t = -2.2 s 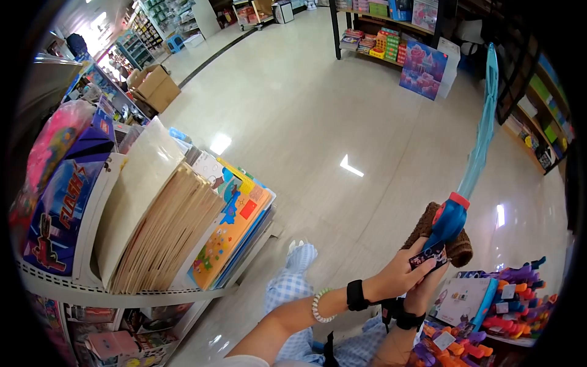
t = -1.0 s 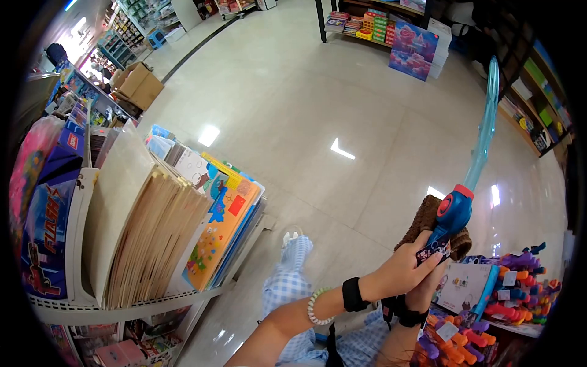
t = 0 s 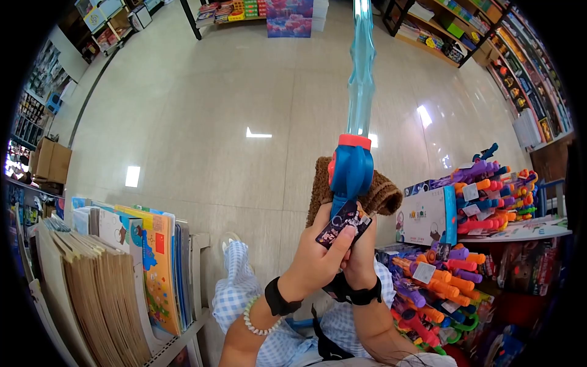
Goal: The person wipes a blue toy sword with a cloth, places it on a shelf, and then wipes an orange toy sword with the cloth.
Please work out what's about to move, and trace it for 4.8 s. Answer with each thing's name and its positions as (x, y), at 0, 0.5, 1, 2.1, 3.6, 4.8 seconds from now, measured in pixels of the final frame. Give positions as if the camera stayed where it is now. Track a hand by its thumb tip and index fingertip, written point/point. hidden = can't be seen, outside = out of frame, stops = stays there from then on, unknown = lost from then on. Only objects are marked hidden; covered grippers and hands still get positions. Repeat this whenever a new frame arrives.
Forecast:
blue toy sword: (357, 128) (357, 129) (358, 129) (361, 130) (357, 128) (337, 130)
brown cloth: (376, 193) (377, 193) (378, 193) (380, 193) (379, 193) (361, 187)
left hand: (350, 227)/(350, 211) (351, 228)/(350, 213) (354, 230)/(351, 213) (355, 231)/(353, 217) (354, 229)/(351, 210) (337, 214)/(333, 206)
right hand: (372, 206)/(335, 198) (367, 205)/(339, 200) (363, 203)/(344, 208) (375, 208)/(337, 199) (368, 200)/(345, 204) (344, 192)/(328, 189)

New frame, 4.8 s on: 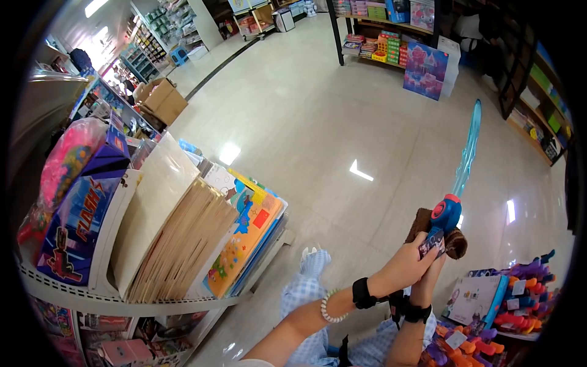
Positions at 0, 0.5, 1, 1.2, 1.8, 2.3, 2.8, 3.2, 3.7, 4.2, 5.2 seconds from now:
blue toy sword: (456, 190) (453, 188) (453, 189) (454, 189) (441, 187) (425, 213) (401, 255) (398, 256) (401, 253) (400, 250) (402, 256)
brown cloth: (450, 240) (450, 238) (454, 238) (456, 238) (450, 234) (456, 241) (467, 243) stops
left hand: (436, 246)/(434, 241) (434, 245)/(431, 240) (435, 246)/(433, 241) (435, 246)/(435, 241) (425, 243)/(424, 245) (407, 246)/(399, 245) (385, 252)/(375, 244) (393, 247)/(384, 236) (401, 245)/(403, 233) (399, 239)/(393, 228) (402, 243)/(401, 228)
right hand: (438, 240)/(428, 234) (439, 239)/(430, 231) (436, 238)/(432, 234) (436, 237)/(432, 231) (427, 238)/(427, 234) (444, 241)/(449, 236) (455, 244)/(460, 239) (452, 243)/(456, 238) stops

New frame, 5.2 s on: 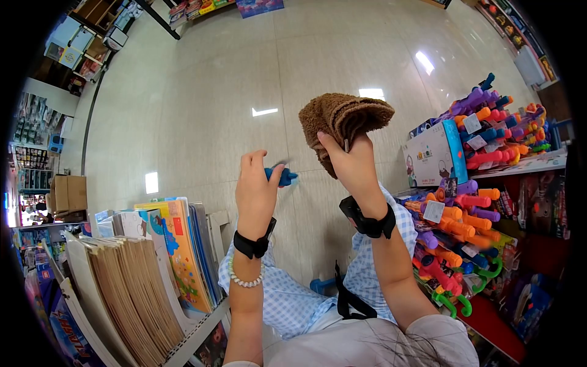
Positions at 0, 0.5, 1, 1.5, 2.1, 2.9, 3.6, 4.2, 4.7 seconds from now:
blue toy sword: (288, 177) (282, 166) (283, 173) (286, 173) (287, 177) hidden hidden hidden hidden
brown cloth: (343, 117) (342, 118) (341, 118) (341, 118) (340, 118) (324, 131) (302, 133) stops
left hand: (277, 165)/(266, 152) (271, 165)/(269, 148) (272, 169)/(269, 154) (275, 168)/(265, 150) (273, 167)/(264, 149) (271, 169)/(269, 147) (270, 176)/(268, 155) (279, 165)/(274, 151) (280, 164)/(269, 143)
right hand: (324, 131)/(332, 124) (324, 131)/(330, 127) (323, 133)/(329, 125) (323, 133)/(329, 124) (322, 134)/(329, 125) (309, 142)/(315, 127) (287, 146)/(293, 135) stops

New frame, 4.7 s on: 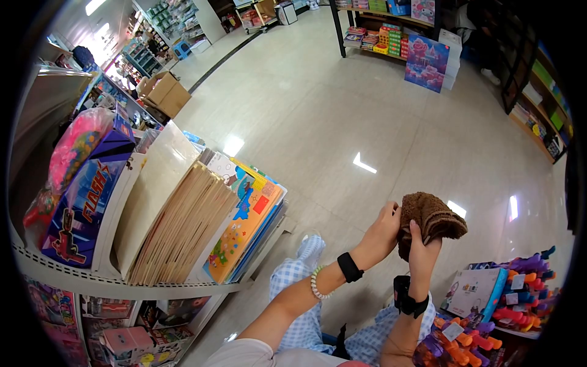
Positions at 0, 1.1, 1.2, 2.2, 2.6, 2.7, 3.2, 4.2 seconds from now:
blue toy sword: hidden (432, 210) (432, 210) (415, 210) (432, 170) (471, 201) (426, 244) (378, 222)
brown cloth: (430, 217) (484, 313) (482, 316) (464, 287) (444, 270) (458, 267) (404, 284) (463, 228)
left hand: (396, 227)/(401, 209) (397, 243)/(398, 228) (392, 241)/(393, 227) (390, 213)/(384, 226) (358, 234)/(356, 251) (357, 256)/(356, 271) (371, 272)/(377, 233) (385, 232)/(384, 223)
right hand: (415, 219)/(423, 214) (482, 322)/(488, 315) (479, 323)/(486, 318) (465, 287)/(468, 275) (445, 280)/(442, 263) (451, 281)/(451, 256) (390, 299)/(414, 260) (454, 238)/(466, 229)

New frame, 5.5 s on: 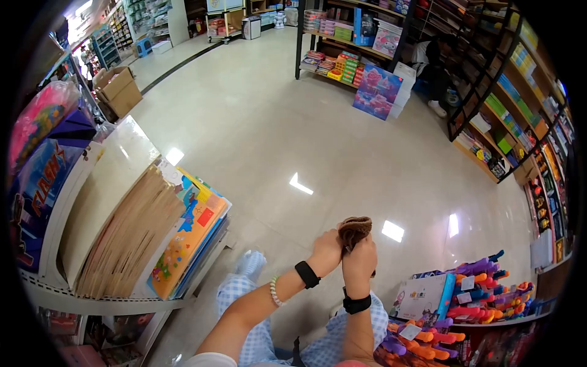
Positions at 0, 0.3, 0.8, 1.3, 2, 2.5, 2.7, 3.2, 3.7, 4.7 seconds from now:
blue toy sword: hidden hidden hidden hidden hidden hidden hidden (300, 256) (342, 241) (338, 248)
brown cloth: (354, 232) (346, 227) (339, 226) (346, 225) (343, 224) (328, 228) (322, 235) (329, 239) (323, 250) (442, 248)
left hand: (342, 241)/(342, 235) (339, 236)/(335, 229) (331, 232)/(329, 223) (338, 231)/(337, 222) (331, 232)/(328, 224) (315, 243)/(312, 233) (309, 251)/(305, 245) (272, 250)/(269, 247) (303, 258)/(300, 254) (268, 250)/(273, 245)
right hand: (345, 243)/(353, 232) (343, 239)/(351, 225) (339, 235)/(345, 221) (346, 233)/(353, 223) (338, 236)/(342, 226) (325, 246)/(329, 238) (324, 249)/(326, 242) (342, 252)/(341, 243) (335, 259)/(336, 246) (433, 258)/(451, 246)

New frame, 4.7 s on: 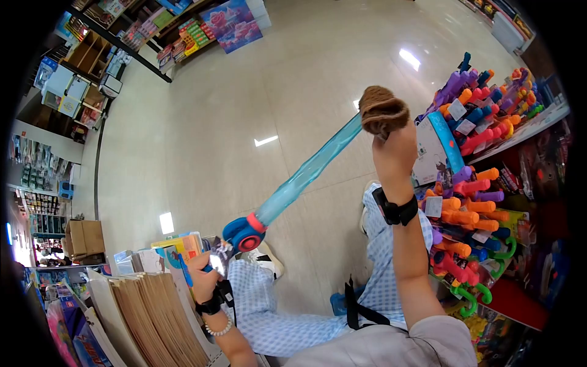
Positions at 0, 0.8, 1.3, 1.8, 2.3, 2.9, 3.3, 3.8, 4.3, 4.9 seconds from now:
blue toy sword: (280, 200) (275, 165) (330, 170) (253, 139) (247, 148) (303, 189) (313, 199) (297, 163) (303, 177) (284, 195)
brown cloth: (382, 111) (318, 160) (406, 122) (303, 137) (287, 143) (362, 131) (395, 118) (320, 166) (342, 157) (358, 143)
left hand: (222, 259)/(223, 252) (250, 232)/(256, 237) (276, 250)/(281, 249) (256, 230)/(252, 200) (261, 230)/(250, 205) (282, 252)/(278, 249) (280, 258)/(280, 249) (280, 240)/(277, 230) (265, 240)/(263, 228) (246, 245)/(241, 233)
right hand: (382, 128)/(390, 101) (296, 171)/(300, 143) (393, 127)/(396, 113) (293, 154)/(291, 133) (281, 158)/(288, 136) (368, 129)/(359, 122) (403, 118)/(395, 111) (315, 170)/(308, 160) (346, 151)/(335, 147) (359, 141)/(351, 131)

